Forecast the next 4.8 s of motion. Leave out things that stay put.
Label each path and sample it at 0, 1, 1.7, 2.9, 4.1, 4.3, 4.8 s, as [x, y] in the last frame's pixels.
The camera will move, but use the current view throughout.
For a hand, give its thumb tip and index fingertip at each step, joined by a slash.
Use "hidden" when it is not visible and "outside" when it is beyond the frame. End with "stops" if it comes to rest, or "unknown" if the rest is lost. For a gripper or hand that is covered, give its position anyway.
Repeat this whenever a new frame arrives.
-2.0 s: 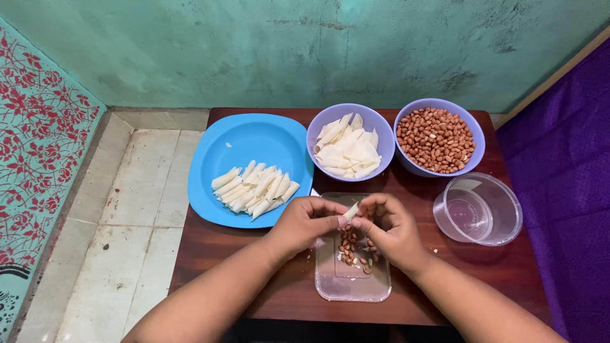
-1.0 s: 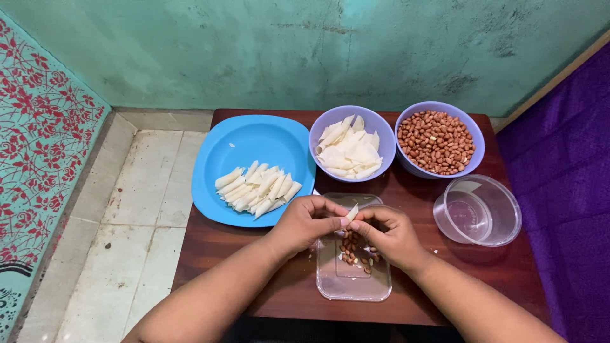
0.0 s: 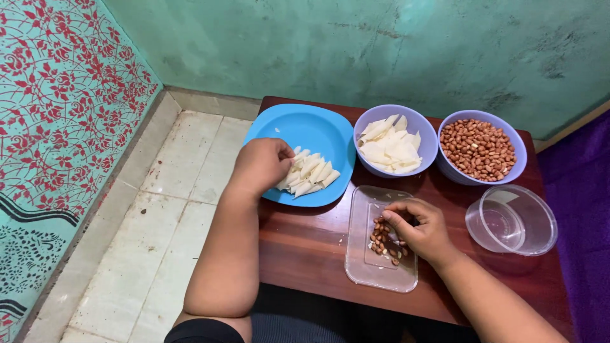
left hand: [287, 161]/[291, 158] [302, 141]/[302, 138] [371, 186]/[373, 181] [367, 185]/[369, 181] [380, 207]/[384, 194] [378, 204]/[382, 187] [378, 211]/[385, 201]
right hand: [385, 213]/[387, 208] [389, 209]/[389, 203] [415, 177]/[416, 171] [388, 148]/[393, 149] [383, 213]/[383, 210] [386, 215]/[385, 214] [394, 207]/[391, 203]

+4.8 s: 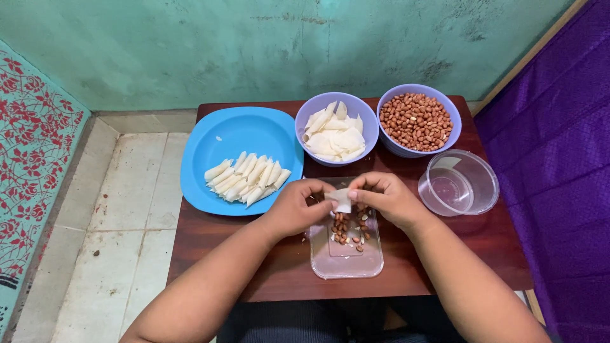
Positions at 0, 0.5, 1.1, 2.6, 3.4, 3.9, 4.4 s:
small white pastry wrapper: [340, 200] [339, 196] [332, 182] [338, 187] stops
left hand: [334, 204]/[339, 192] [332, 196]/[334, 180] [326, 191]/[331, 186] [328, 191]/[329, 189] [334, 193]/[340, 190] [338, 197]/[341, 190] [340, 195]/[342, 189]
right hand: [350, 196]/[347, 192] [345, 201]/[346, 203] [366, 200]/[363, 195] [347, 205]/[347, 193] [340, 203]/[334, 191] stops

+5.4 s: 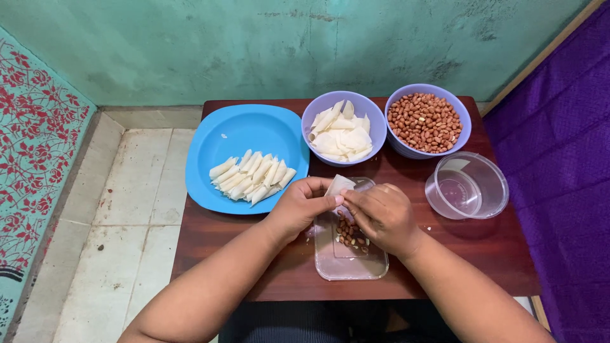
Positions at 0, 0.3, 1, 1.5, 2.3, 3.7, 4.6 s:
small white pastry wrapper: [340, 188] [340, 191] [338, 192] [342, 194] stops

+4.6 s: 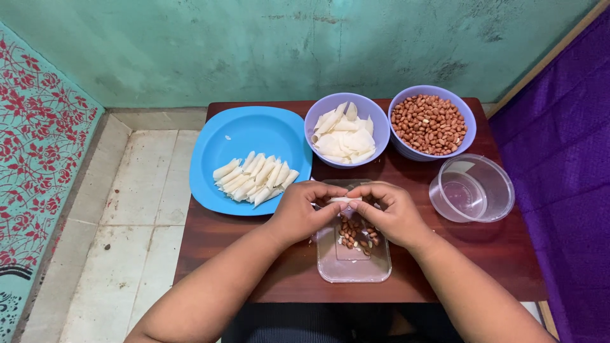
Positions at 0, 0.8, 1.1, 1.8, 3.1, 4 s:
left hand: [343, 206]/[346, 190] [343, 204]/[346, 197] [347, 212]/[350, 205] [343, 211]/[347, 204] [231, 179]/[235, 182] [307, 170]/[308, 158]
right hand: [350, 204]/[349, 195] [353, 203]/[353, 187] [351, 196]/[349, 201] [356, 192]/[352, 193] [346, 210]/[344, 199] [356, 188]/[356, 182]

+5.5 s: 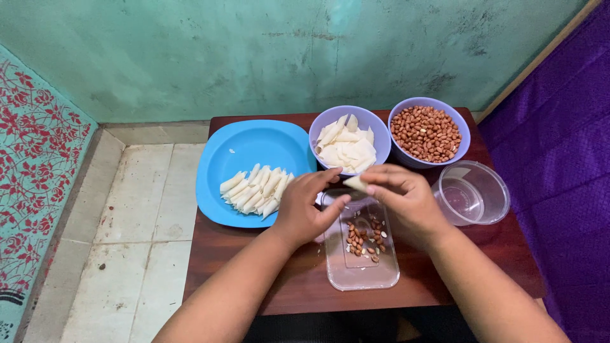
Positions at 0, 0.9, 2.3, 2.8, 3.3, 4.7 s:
small white pastry wrapper: [356, 184] [355, 204] [351, 207] [350, 207] [355, 209] [353, 196]
left hand: [346, 199]/[342, 172] [356, 211]/[355, 200] [346, 205]/[351, 195] [351, 213]/[353, 195] [351, 214]/[358, 201] [345, 198]/[347, 186]
right hand: [368, 191]/[363, 179] [365, 214]/[361, 211] [359, 208]/[356, 192] [359, 201]/[359, 197] [366, 200]/[362, 201] [358, 207]/[358, 212]

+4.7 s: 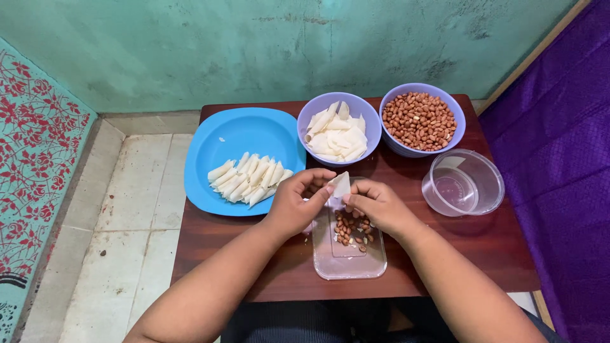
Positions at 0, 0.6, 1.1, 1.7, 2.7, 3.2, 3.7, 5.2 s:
left hand: [330, 188]/[333, 175] [324, 185]/[327, 175] [328, 191]/[331, 174] [325, 188]/[332, 177] [329, 186]/[331, 180] [331, 193]/[336, 184] [332, 200]/[337, 182] [334, 203]/[337, 191]
right hand: [346, 197]/[346, 202] [341, 213]/[337, 206] [337, 215]/[342, 212] [340, 212]/[341, 207] [345, 196]/[347, 194] [341, 199]/[345, 198] [339, 205]/[341, 201] [342, 201]/[342, 196]

